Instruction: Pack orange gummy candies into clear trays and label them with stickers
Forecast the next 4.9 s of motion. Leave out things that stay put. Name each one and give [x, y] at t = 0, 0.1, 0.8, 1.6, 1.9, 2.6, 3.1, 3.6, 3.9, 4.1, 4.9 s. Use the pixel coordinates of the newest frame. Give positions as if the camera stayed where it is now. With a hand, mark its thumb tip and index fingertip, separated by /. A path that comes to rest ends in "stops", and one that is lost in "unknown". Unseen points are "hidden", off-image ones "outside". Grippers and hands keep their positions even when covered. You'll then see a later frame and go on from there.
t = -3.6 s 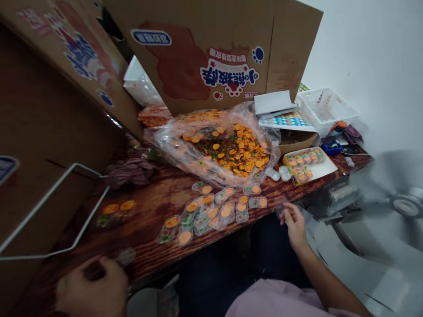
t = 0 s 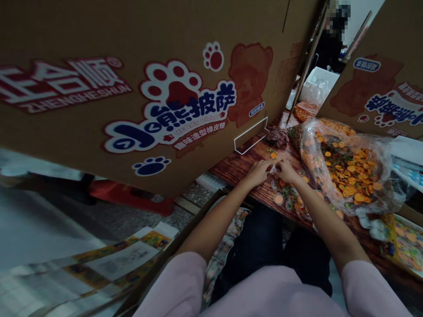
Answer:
clear plastic candy tray: [273, 168] [274, 168] [288, 189] [302, 236] [306, 239] [331, 199] hidden hidden hidden hidden hidden
clear plastic candy tray: [255, 184] [255, 184] [255, 184] [255, 184] [255, 184] [255, 184] [252, 171] [262, 175] stops
orange gummy with green leaves: [273, 155] [273, 155] [273, 155] [273, 155] [273, 155] [273, 155] [272, 155] [265, 174] stops
left hand: [269, 173]/[275, 166] [271, 172]/[275, 165] [282, 189]/[279, 188] [300, 235]/[305, 231] [309, 239]/[310, 233] [254, 190]/[255, 178] [254, 176]/[246, 163] [262, 179]/[263, 170] [262, 177]/[263, 170] [262, 178]/[265, 170] [261, 182]/[265, 169]
right hand: [273, 172]/[275, 168] [273, 171]/[276, 167] [294, 193]/[295, 194] [311, 244]/[313, 241] [316, 246]/[315, 246] [325, 196]/[329, 191] [270, 159]/[274, 154] [270, 179]/[267, 171] stops

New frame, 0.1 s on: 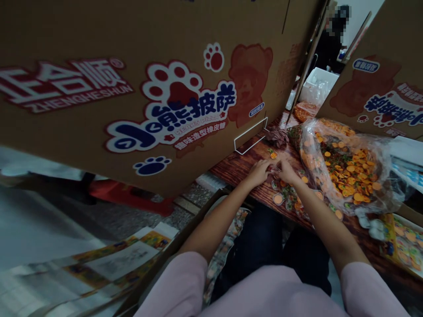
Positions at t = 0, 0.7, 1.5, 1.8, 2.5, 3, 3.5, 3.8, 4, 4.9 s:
clear plastic candy tray: [274, 168] [287, 189] [301, 235] [305, 239] [331, 199] hidden hidden hidden hidden hidden
clear plastic candy tray: [255, 184] [255, 184] [255, 184] [255, 184] [255, 184] [252, 171] [262, 175] stops
orange gummy with green leaves: [273, 155] [273, 155] [273, 155] [273, 155] [273, 155] [272, 156] [265, 174] stops
left hand: [270, 172]/[275, 165] [282, 189]/[279, 188] [299, 234]/[304, 230] [308, 239]/[309, 232] [254, 190]/[254, 178] [254, 176]/[246, 163] [262, 179]/[263, 170] [261, 177]/[263, 170] [262, 178]/[265, 170] [261, 182]/[265, 170]
right hand: [272, 171]/[275, 167] [293, 193]/[294, 194] [310, 242]/[312, 240] [315, 245]/[314, 245] [325, 196]/[328, 191] [270, 159]/[273, 154] [270, 179]/[267, 171] stops

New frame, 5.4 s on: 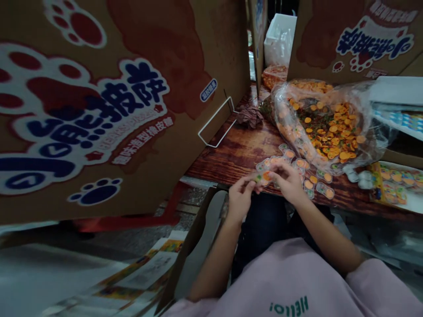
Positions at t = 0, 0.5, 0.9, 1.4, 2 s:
clear plastic candy tray: [263, 179] [274, 175] hidden hidden hidden
orange gummy with green leaves: [265, 178] [275, 175] hidden hidden hidden
pile of filled gummy trays: [297, 172] [297, 172] [294, 174] [279, 165] [259, 154]
left hand: [253, 181]/[254, 180] [277, 177]/[273, 172] [288, 184]/[279, 164] [279, 179]/[278, 159] [256, 166]/[250, 150]
right hand: [267, 174]/[267, 172] [327, 202]/[324, 200] [314, 195]/[325, 181] [286, 187]/[294, 170] [271, 161]/[273, 157]

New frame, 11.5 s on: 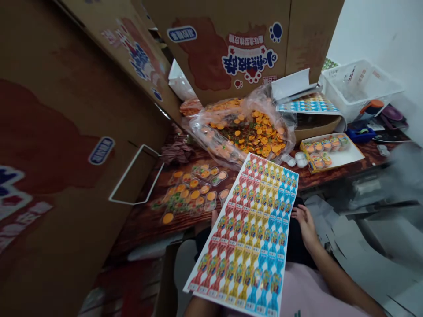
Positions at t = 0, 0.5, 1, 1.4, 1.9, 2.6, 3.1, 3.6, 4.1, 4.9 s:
colorful sticker sheet: hidden [254, 243] [273, 211] [267, 193] [261, 210] [259, 203] [264, 203] [266, 201] [276, 197] [267, 203]
right hand: [298, 212]/[297, 207] [289, 210]/[288, 205] [299, 174]/[298, 162] [301, 181]/[308, 167] [260, 180]/[255, 174] [251, 203]/[242, 186] [254, 192]/[246, 184] [259, 198]/[252, 196] [267, 198]/[263, 196] [271, 193]/[266, 196]

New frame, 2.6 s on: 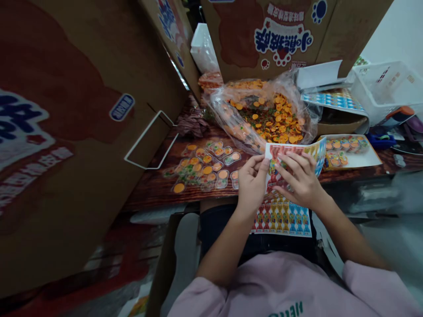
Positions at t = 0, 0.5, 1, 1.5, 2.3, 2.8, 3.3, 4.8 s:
colorful sticker sheet: [291, 185] [288, 187] [291, 185] [305, 183] [293, 187] [300, 151] [293, 112] [277, 111]
red sticker strip: hidden hidden hidden hidden hidden [360, 153] [340, 173] [269, 187]
left hand: [270, 158]/[271, 157] [271, 181]/[274, 179] [274, 187]/[282, 181] [282, 187]/[291, 182] [289, 188]/[294, 181] [282, 121]/[280, 123] [249, 93]/[244, 88] [266, 186]/[262, 177]
right hand: [274, 186]/[270, 166] [275, 176]/[268, 167] [282, 182]/[274, 178] [290, 184]/[285, 181] [299, 178]/[293, 180] [382, 156]/[377, 158] [354, 183]/[353, 179] [274, 183]/[294, 165]

